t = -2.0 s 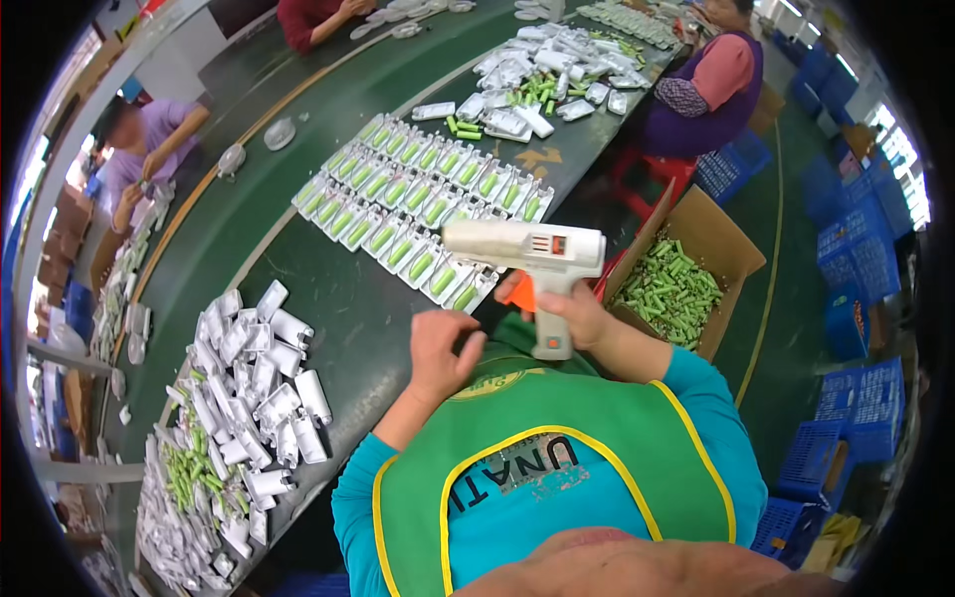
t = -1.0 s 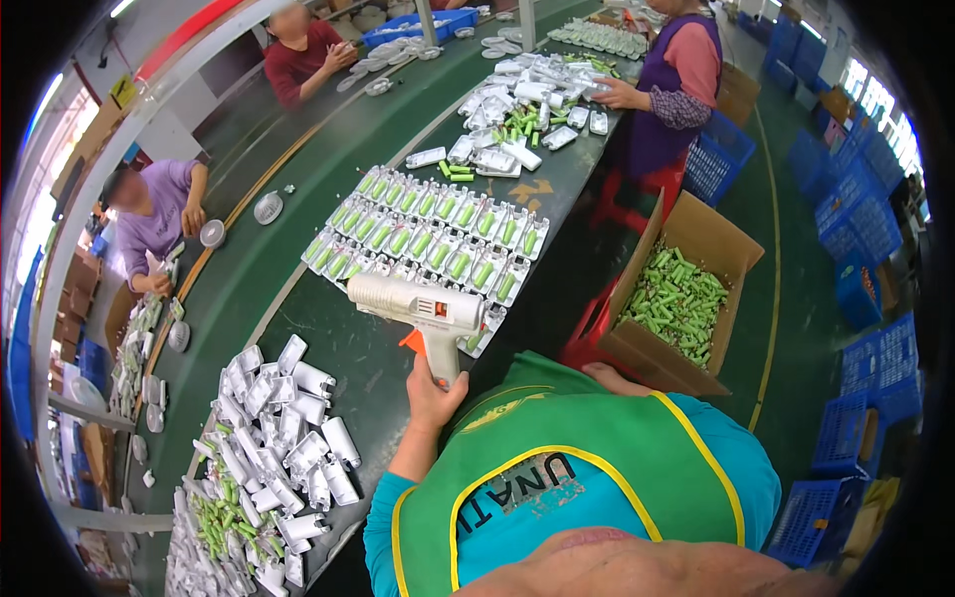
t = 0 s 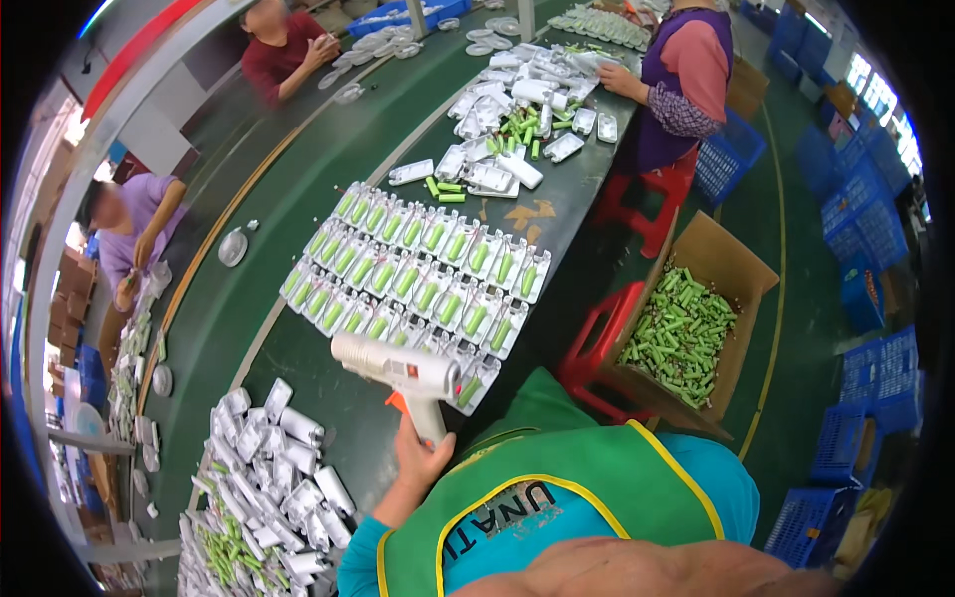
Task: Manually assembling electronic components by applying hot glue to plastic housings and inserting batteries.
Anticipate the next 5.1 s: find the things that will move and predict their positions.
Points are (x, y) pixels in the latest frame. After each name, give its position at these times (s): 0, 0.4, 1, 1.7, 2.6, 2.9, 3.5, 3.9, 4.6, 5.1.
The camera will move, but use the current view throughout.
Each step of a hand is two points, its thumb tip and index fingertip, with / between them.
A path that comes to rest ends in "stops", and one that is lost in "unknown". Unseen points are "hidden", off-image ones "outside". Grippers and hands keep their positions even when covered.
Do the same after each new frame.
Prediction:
white hot glue gun with orange trigger: (407, 373) (393, 406) (409, 336) (449, 329) (448, 305) (447, 314) (461, 318) (469, 318) (456, 313) (474, 310)
white plastic housing: hidden hidden hidden hidden (293, 399) (312, 370) (297, 364) (291, 345) (283, 312) (272, 315)
white plastic housing: hidden hidden hidden (267, 412) (286, 379) (328, 358) (320, 366) (309, 354) (299, 328) (285, 326)
left hand: (452, 435)/(421, 401) (444, 457)/(423, 440) (462, 417)/(428, 377) (355, 445)/(325, 416) (297, 400)/(279, 380) (303, 369)/(303, 349) (291, 367)/(305, 347) (293, 365)/(300, 352) (287, 333)/(285, 328) (284, 346)/(282, 329)
right hand: (582, 357)/(583, 362) (587, 356)/(588, 362) (551, 418)/(547, 413) (454, 383)/(424, 334) (474, 366)/(441, 324) (468, 374)/(437, 334) (477, 382)/(451, 341) (486, 378)/(460, 340) (473, 371)/(451, 338) (491, 371)/(466, 336)

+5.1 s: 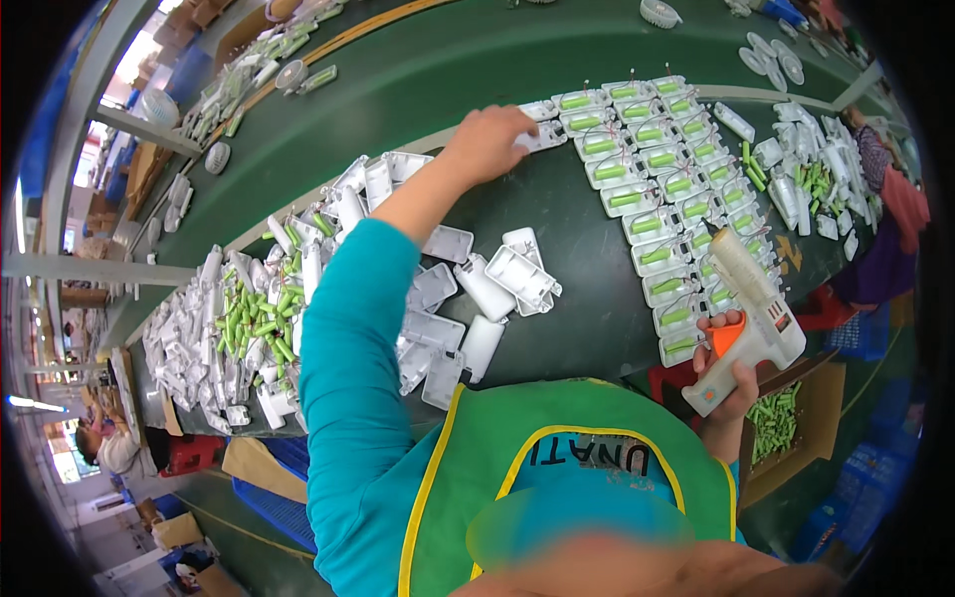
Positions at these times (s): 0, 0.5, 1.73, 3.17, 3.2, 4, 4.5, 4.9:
white hot glue gun with orange trigger: (762, 306) (754, 316) (751, 319) (754, 272) (757, 268) (595, 73) (578, 90) (587, 90)
white plastic housing: (522, 278) (552, 293) (538, 167) stops
white plastic housing: (521, 245) hidden (592, 257) (551, 192) stops
left hand: (520, 152)/(530, 135) (522, 299)/(548, 273) (563, 267)/(569, 266) (486, 168)/(491, 157) (460, 164)/(460, 156) (331, 230)/(317, 217) (330, 228)/(320, 227) (378, 169)/(367, 159)
right hand: (742, 363)/(729, 311) (735, 371)/(722, 318) (733, 370)/(722, 319) (746, 328)/(729, 278) (751, 323)/(732, 272) (592, 90)/(577, 104) (576, 111)/(573, 126) (583, 112)/(585, 129)

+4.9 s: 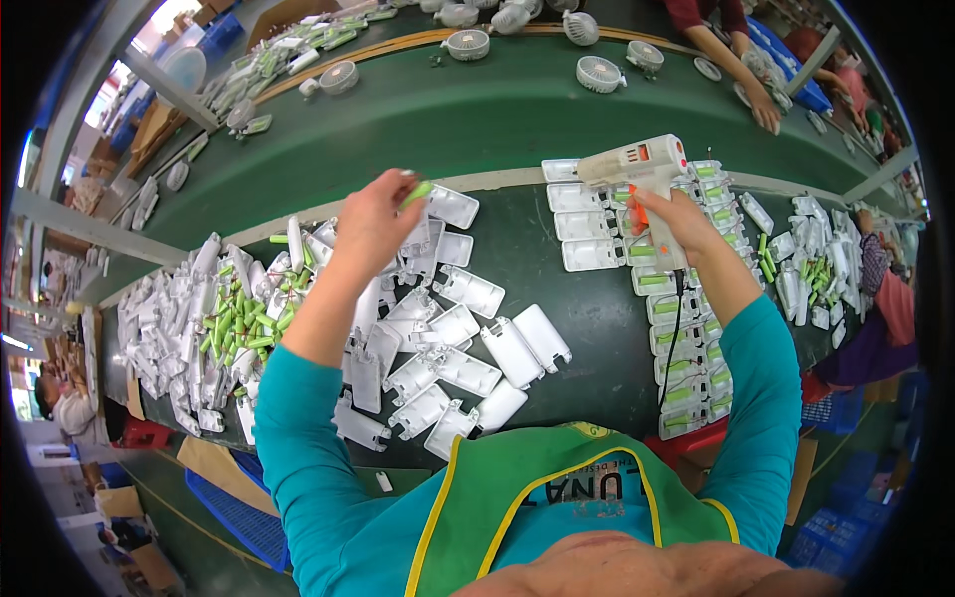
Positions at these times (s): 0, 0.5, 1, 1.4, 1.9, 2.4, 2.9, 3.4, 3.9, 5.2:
white hot glue gun with orange trigger: (645, 167) (655, 175) (659, 182) (652, 179) (650, 190) (679, 197) (650, 212) (646, 212) (661, 212) (659, 220)
green cylindrical battery: (416, 194) (569, 167) (571, 177) stops
green cylindrical battery: hidden hidden hidden hidden hidden hidden hidden (305, 242) (555, 203) (575, 205)
left hand: (422, 199)/(411, 184) (566, 175)/(561, 165) (564, 184)/(556, 173) (566, 182)/(559, 174) (561, 182)/(560, 160) (322, 238)/(303, 233) (313, 259)/(302, 256) (310, 251)/(294, 251) (547, 213)/(535, 201) (562, 206)/(556, 202)
right hand: (638, 189)/(632, 203) (654, 194)/(637, 206) (658, 211)/(641, 218) (648, 204)/(636, 213) (653, 215)/(640, 222) (691, 223)/(662, 221) (651, 240)/(632, 243) (639, 241)/(631, 248) (660, 245)/(645, 243) (646, 255)/(639, 257)

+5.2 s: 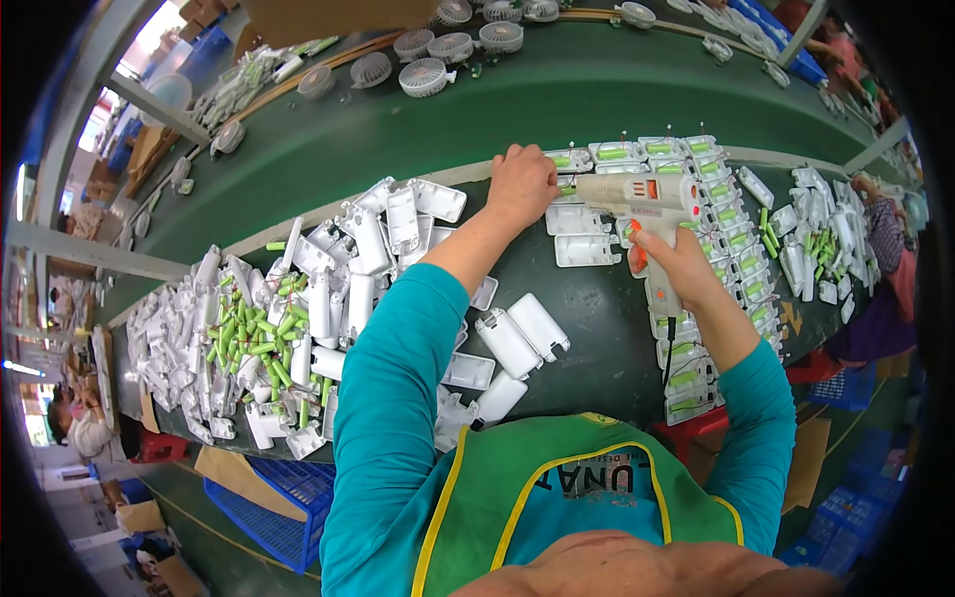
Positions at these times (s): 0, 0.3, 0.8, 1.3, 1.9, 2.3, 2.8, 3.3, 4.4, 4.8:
white hot glue gun with orange trigger: (651, 199) (656, 204) (686, 223) (702, 252) (768, 364) (793, 488) outside outside hidden hidden
empty taped cardboard box with white label: (340, 18) (340, 18) (340, 18) (208, 206) (237, 208) (465, 223) (750, 574) outside (712, 558) outside
left hand: (553, 192)/(547, 188) (550, 188)/(548, 187) (384, 150)/(379, 83) (153, 192)/(135, 186) (87, 309)/(53, 277) unknown
right hand: (639, 235)/(633, 238) (646, 241)/(638, 244) (694, 261)/(667, 252) (709, 305)/(678, 281) (753, 417)/(728, 374) (766, 518)/(765, 476) outside outside unknown

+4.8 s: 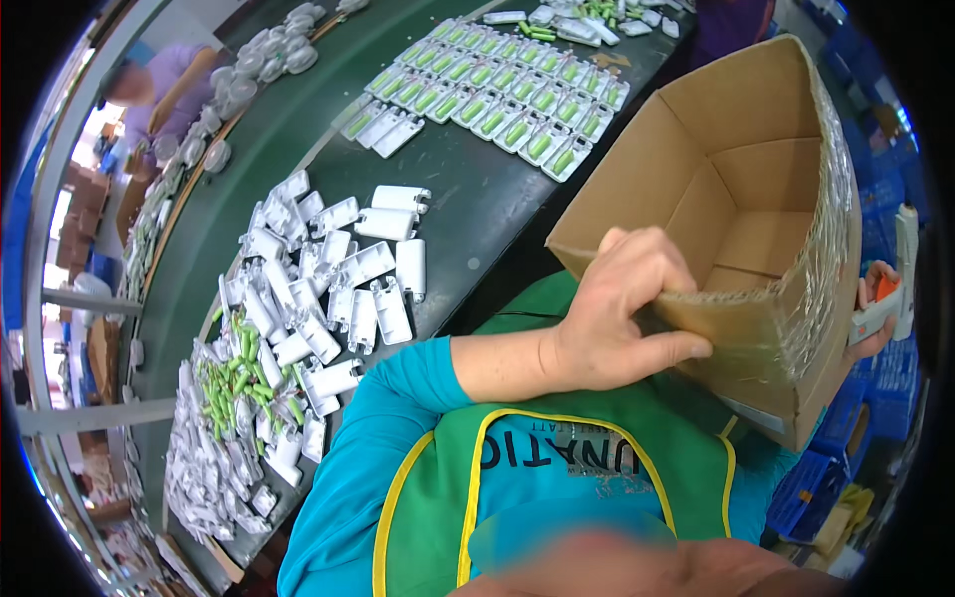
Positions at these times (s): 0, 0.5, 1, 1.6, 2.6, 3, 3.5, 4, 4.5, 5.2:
white hot glue gun with orange trigger: (903, 281) (897, 296) (872, 296) (896, 305) (817, 360) (775, 326) (738, 320) (761, 329) (765, 363) (724, 359)
empty taped cardboard box with white label: (724, 239) (698, 303) (637, 339) (664, 330) (647, 235) (629, 266) (630, 250) (635, 251) (630, 248) (593, 233)
left hand: (697, 351)/(680, 302) (622, 439)/(606, 398) (406, 267)/(430, 205) (623, 231)/(613, 199) (590, 122)/(575, 117) (565, 148)/(556, 138) (605, 141)/(597, 132) (633, 155)/(620, 150) (641, 202)/(630, 182) (594, 209)/(591, 197)
right hand: (891, 324)/(891, 273) (886, 332)/(885, 278) (897, 325)/(885, 270) (893, 325)/(882, 266) (808, 391)/(799, 349) (765, 356)/(760, 316) (717, 329)/(720, 305) (738, 335)/(742, 312) (751, 372)/(753, 350) (718, 373)/(712, 355)

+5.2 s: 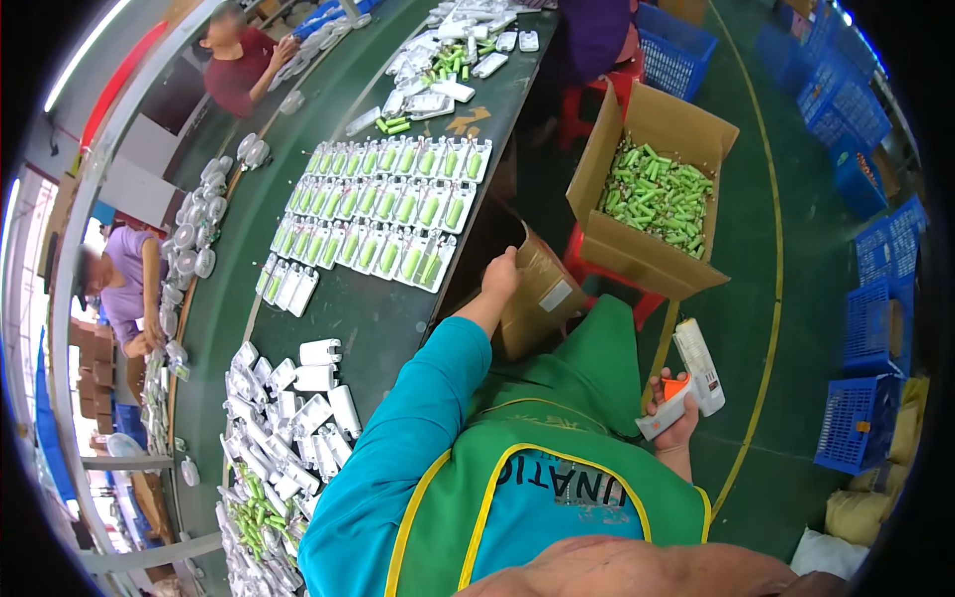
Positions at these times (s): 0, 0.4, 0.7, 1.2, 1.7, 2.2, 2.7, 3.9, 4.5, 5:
white hot glue gun with orange trigger: (695, 376) (691, 367) (695, 371) (688, 363) (682, 347) (639, 273) (523, 280) (362, 342) (346, 354) (366, 361)
empty taped cardboard box with white label: (530, 291) (532, 289) (531, 289) (520, 291) (489, 265) hidden hidden hidden hidden hidden
left hand: (520, 269)/(513, 259) (522, 273)/(514, 260) (522, 276)/(513, 263) (506, 272)/(496, 265) (520, 276)/(506, 254) (147, 490)/(224, 541) outside (422, 369)/(410, 363) (408, 370)/(400, 372) (425, 380)/(414, 372)
right hand: (691, 394)/(682, 376) (686, 389)/(676, 369) (688, 394)/(679, 374) (687, 386)/(675, 366) (678, 375)/(664, 355) (646, 330)/(626, 308) (539, 327)/(512, 303) (636, 193)/(627, 178) (632, 265)/(613, 217) (631, 254)/(617, 217)

